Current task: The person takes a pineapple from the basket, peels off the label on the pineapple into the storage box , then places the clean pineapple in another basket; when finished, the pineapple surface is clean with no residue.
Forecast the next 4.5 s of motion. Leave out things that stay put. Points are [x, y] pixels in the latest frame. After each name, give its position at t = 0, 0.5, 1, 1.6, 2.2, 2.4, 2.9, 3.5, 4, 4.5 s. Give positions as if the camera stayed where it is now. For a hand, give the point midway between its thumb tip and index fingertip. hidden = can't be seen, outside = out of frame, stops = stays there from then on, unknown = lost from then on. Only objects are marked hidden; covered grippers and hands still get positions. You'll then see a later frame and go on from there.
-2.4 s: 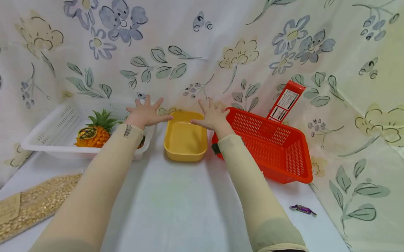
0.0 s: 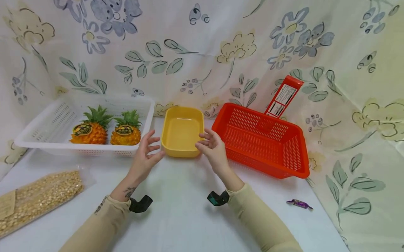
small yellow-orange pineapple: [126, 132] [126, 132] [126, 132] [126, 132] [126, 132] [126, 132] [126, 132] [118, 132] [122, 131] [114, 124]
left hand: [158, 141] [158, 147] [147, 142] [131, 109] [134, 112] [134, 117] [131, 112] [130, 128] [130, 127] [124, 119]
right hand: [199, 136] [207, 151] [218, 156] [226, 151] stops

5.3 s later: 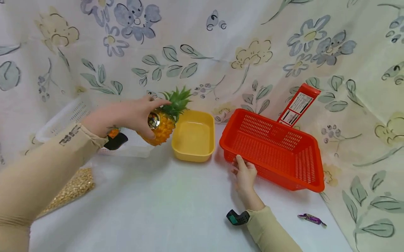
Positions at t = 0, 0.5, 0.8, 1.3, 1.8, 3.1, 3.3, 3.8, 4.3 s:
small yellow-orange pineapple: [162, 122] [183, 176] [184, 191] [184, 191] [184, 191] [184, 179] stops
round black-and-gold sticker label: [153, 120] [172, 176] [173, 191] [175, 189] [175, 187] [178, 174] [180, 171] stops
left hand: [163, 121] [182, 178] [180, 194] [181, 192] [180, 189] [173, 178] [174, 174] stops
right hand: [238, 156] [238, 156] [238, 156] [222, 163] [203, 184] [205, 180] [206, 178] [204, 168] [183, 159]

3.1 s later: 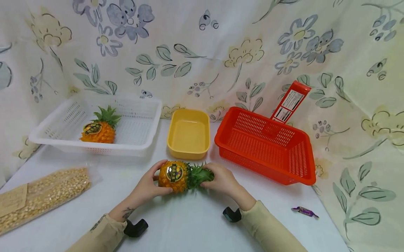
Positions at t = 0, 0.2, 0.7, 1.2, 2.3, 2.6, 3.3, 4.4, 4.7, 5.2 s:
round black-and-gold sticker label: [174, 172] [175, 169] [175, 167] [175, 167] [177, 171] [181, 167] hidden [181, 149] stops
left hand: [169, 176] [170, 172] [171, 170] [171, 170] [171, 171] [171, 171] [171, 171] [171, 171] [171, 171] [159, 169]
right hand: [201, 178] [202, 175] [199, 165] [178, 157] [178, 167] [188, 166] [192, 132] [190, 143] [179, 146] [172, 172]

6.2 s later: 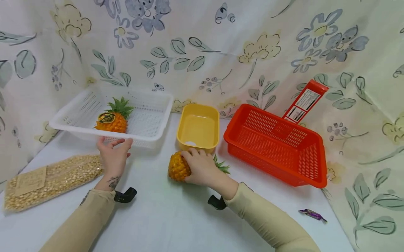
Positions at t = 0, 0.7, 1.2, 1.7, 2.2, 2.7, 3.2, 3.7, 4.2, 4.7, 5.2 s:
small yellow-orange pineapple: [184, 167] [188, 168] [193, 186] [207, 192] [207, 190] [207, 189] [210, 191] [217, 174] [247, 119] [245, 127] [258, 140]
right hand: [180, 167] [174, 170] [186, 192] [206, 203] [196, 191] [198, 192] [203, 194] [210, 177] [241, 119] [241, 125] [237, 128]

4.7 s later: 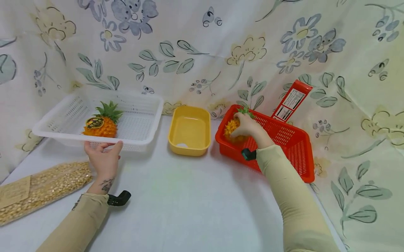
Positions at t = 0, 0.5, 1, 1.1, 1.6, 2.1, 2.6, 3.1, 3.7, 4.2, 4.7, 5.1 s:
small yellow-orange pineapple: [235, 127] [247, 139] stops
left hand: [101, 140] [101, 140] [101, 140] [101, 140] [102, 140] [102, 140] [112, 143] [155, 147] [141, 103] [115, 110] [109, 121] [105, 125]
right hand: [231, 126] [228, 128] [226, 128] [225, 132] [219, 150] [231, 149] stops

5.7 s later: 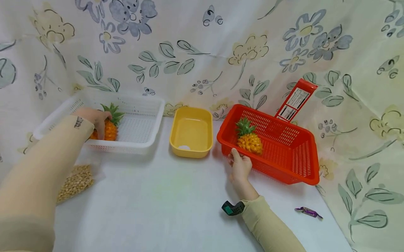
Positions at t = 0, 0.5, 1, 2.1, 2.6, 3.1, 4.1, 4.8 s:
small deep-orange pineapple: [107, 129] [107, 128] [107, 124] [165, 132] [182, 178] [181, 188] [179, 191] [181, 188]
left hand: [104, 129] [106, 129] [106, 123] [156, 135] [174, 183] [174, 192] [173, 195] [183, 188]
right hand: [234, 149] [234, 149] [234, 149] [235, 150] [234, 151] [236, 154] [207, 168] [203, 183]

